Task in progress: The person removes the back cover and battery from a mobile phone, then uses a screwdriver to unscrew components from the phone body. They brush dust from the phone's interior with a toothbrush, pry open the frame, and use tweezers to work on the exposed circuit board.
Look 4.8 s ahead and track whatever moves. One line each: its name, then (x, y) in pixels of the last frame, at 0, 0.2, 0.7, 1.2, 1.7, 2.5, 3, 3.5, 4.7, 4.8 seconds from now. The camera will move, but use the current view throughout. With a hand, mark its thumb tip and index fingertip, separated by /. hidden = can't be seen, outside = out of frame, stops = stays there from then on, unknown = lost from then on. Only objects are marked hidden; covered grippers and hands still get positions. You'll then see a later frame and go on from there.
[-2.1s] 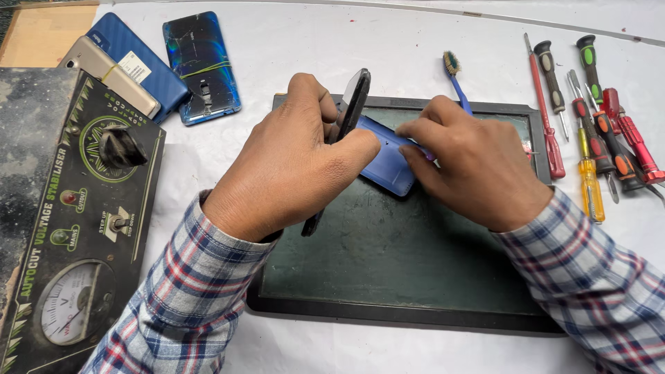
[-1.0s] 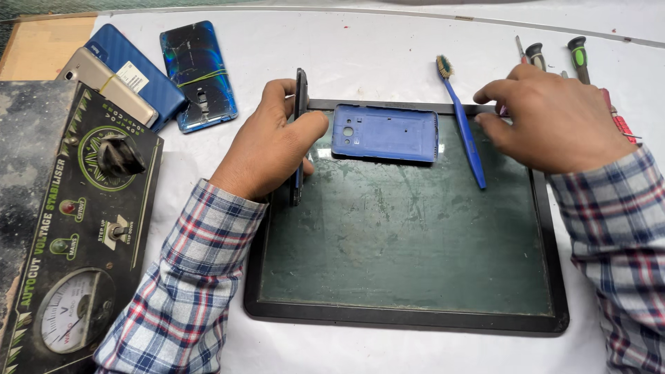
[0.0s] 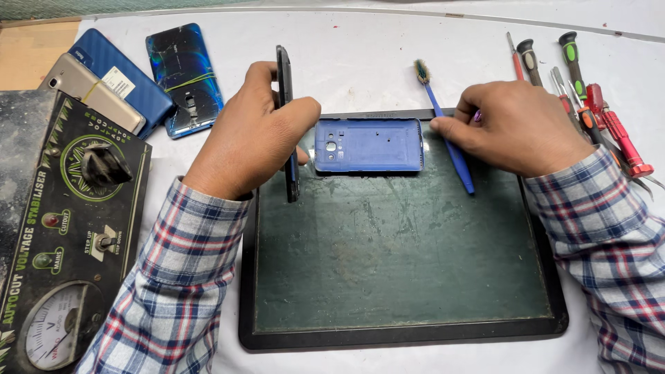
black phone body: (288, 123) (291, 121) (309, 127) (333, 148) (369, 215) (389, 220) (408, 219) stops
blue phone back cover: (368, 145) (368, 145) (368, 145) (402, 141) (437, 133) stops
blue toothbrush: (445, 127) (450, 120) (502, 97) (509, 101) stops
purple precision screwdriver: (479, 116) (478, 115) (508, 99) (505, 126) (503, 154) (503, 187) (479, 220) (465, 226) (449, 232) (436, 237)
left hand: (308, 108)/(282, 87) (312, 94)/(302, 91) (301, 76)/(322, 89) (320, 130)/(334, 91) (364, 228)/(345, 152) (375, 262)/(347, 190) (393, 260)/(369, 175) (396, 258)/(375, 181) (398, 255)/(377, 181) (400, 254)/(377, 180)
right hand: (440, 123)/(469, 128) (454, 129)/(472, 126) (473, 108)/(485, 83) (412, 167)/(421, 157) (468, 163)/(480, 151) (522, 170)/(527, 136) (467, 229)/(497, 178) (454, 236)/(475, 188) (453, 234)/(502, 226) (447, 252)/(495, 237)

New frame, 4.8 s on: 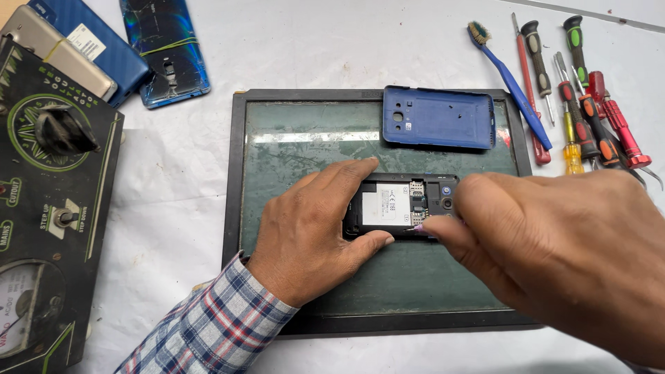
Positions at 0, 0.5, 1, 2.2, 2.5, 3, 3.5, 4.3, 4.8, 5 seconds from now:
black phone body: (401, 206) (403, 204) (399, 204) (376, 208) (378, 219) (376, 236) (377, 228) (376, 225) (378, 222) (380, 217)
purple precision screwdriver: (428, 225) (444, 204) (417, 224) (457, 165) (451, 181) (486, 211) (448, 261) (456, 260) (453, 258) (451, 244)
left hand: (390, 242)/(369, 165) (383, 241)/(376, 169) (394, 243)/(395, 162) (422, 241)/(417, 150) (421, 257)/(415, 162) (418, 281)/(422, 182) (421, 270)/(420, 172) (421, 268)/(424, 174) (422, 264)/(422, 171) (423, 256)/(428, 165)
right hand: (439, 240)/(488, 226) (431, 228)/(469, 197) (427, 229)/(449, 204) (472, 165)/(484, 154) (454, 181)/(478, 169) (500, 222)/(505, 211) (470, 286)/(477, 261) (473, 279)/(511, 272) (458, 282)/(493, 274) (475, 255)/(524, 254)

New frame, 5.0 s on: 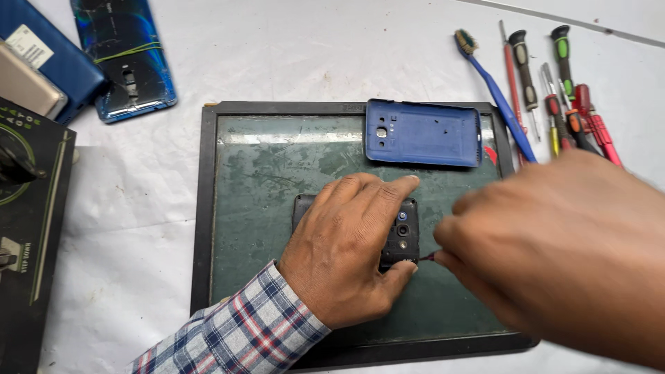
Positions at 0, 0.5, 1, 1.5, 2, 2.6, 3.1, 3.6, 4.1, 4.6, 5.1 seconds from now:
purple precision screwdriver: (435, 257) (436, 254) (445, 246) (455, 238) (466, 230) (463, 238) (458, 245) (461, 238) (460, 237) (459, 235) (462, 243)
left hand: (407, 269)/(413, 177) (418, 264)/(420, 169) (415, 258)/(422, 169) (416, 261)/(421, 170) (451, 261)/(451, 250) (442, 268)/(437, 241) (446, 268)/(429, 243) (436, 264)/(430, 237) (428, 266)/(429, 240) (423, 269)/(428, 236) (430, 267)/(422, 241)
right hand: (459, 268)/(508, 268) (508, 271)/(523, 275) (496, 260)/(451, 226) (479, 257)/(470, 235) (439, 248)/(462, 221) (463, 259)/(467, 201) (449, 257)/(464, 230) (453, 259)/(456, 208) (474, 240)/(445, 216) (470, 240)/(459, 216) (449, 253)/(465, 220)

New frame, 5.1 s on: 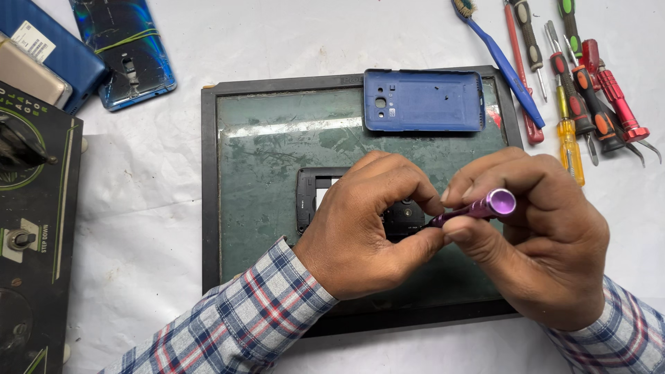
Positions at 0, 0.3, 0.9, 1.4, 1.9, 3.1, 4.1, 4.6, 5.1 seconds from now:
black phone body: (363, 203) (362, 203) (362, 203) (362, 204) (365, 203) (389, 206) (367, 188) (350, 220) (335, 181)
purple precision screwdriver: (470, 212) (467, 206) (466, 205) (457, 207) (519, 171) (523, 142) (512, 145) (503, 148) (490, 164)
left hand: (439, 240)/(429, 214) (433, 239)/(439, 216) (437, 237)/(440, 214) (433, 241)/(421, 215) (403, 221)/(406, 177) (343, 214)/(366, 215) (346, 216)/(348, 186) (339, 252)/(340, 198) (354, 192)/(362, 181)
right hand: (457, 223)/(471, 189) (476, 210)/(449, 188) (475, 211)/(450, 191) (463, 214)/(465, 187) (537, 170)/(541, 148) (541, 139)/(556, 123) (526, 142)/(530, 123) (514, 142)/(517, 127) (485, 155)/(474, 138)

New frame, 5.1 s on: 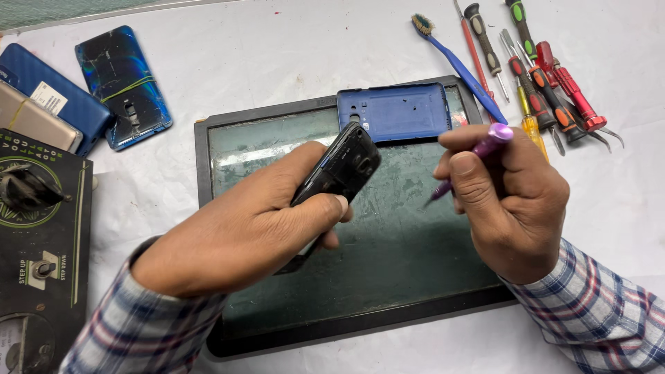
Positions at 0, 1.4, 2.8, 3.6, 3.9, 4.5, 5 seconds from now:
black phone body: (324, 194) (329, 207) (315, 193) (312, 196) (312, 197) (312, 198) (320, 197)
purple precision screwdriver: (469, 164) (459, 170) (426, 181) (423, 187) (419, 188) (420, 190) (435, 184)
left hand: (341, 202)/(350, 192) (334, 207)/(353, 184) (338, 196)/(357, 164) (323, 167)/(334, 188) (320, 170)/(332, 187) (323, 173)/(334, 186) (345, 226)/(348, 168)
right hand: (462, 157)/(451, 142) (468, 163)/(451, 156) (427, 183)/(427, 189) (412, 194)/(420, 184) (418, 184)/(419, 184) (416, 189)/(419, 191) (434, 193)/(440, 182)

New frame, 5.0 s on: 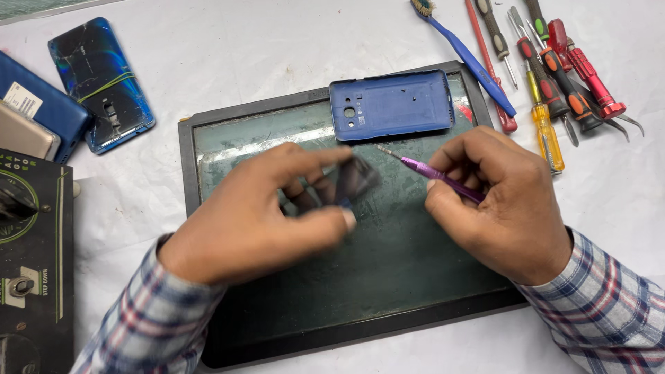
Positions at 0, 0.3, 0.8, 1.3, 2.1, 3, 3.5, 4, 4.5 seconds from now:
black phone body: (317, 194) (327, 217) (323, 205) (310, 196) (277, 178) (175, 103) (189, 101) (249, 97) (334, 185)
purple precision screwdriver: (437, 177) (439, 153) (434, 151) (437, 159) (432, 163) (311, 144) (301, 138) (423, 66) (421, 108)
left hand: (342, 225)/(346, 162) (340, 251)/(323, 207) (348, 242)/(321, 182) (337, 220)/(318, 179) (302, 204)/(283, 171) (124, 33)/(200, 34) (135, 25)/(203, 13) (197, 47)/(264, 62) (313, 161)/(333, 170)
right hand: (437, 186)/(443, 174) (444, 159)/(441, 159) (442, 157)/(436, 160) (438, 167)/(436, 157) (430, 171)/(426, 160) (311, 152)/(309, 138) (311, 148)/(326, 130) (406, 78)/(432, 78) (430, 120)/(440, 107)

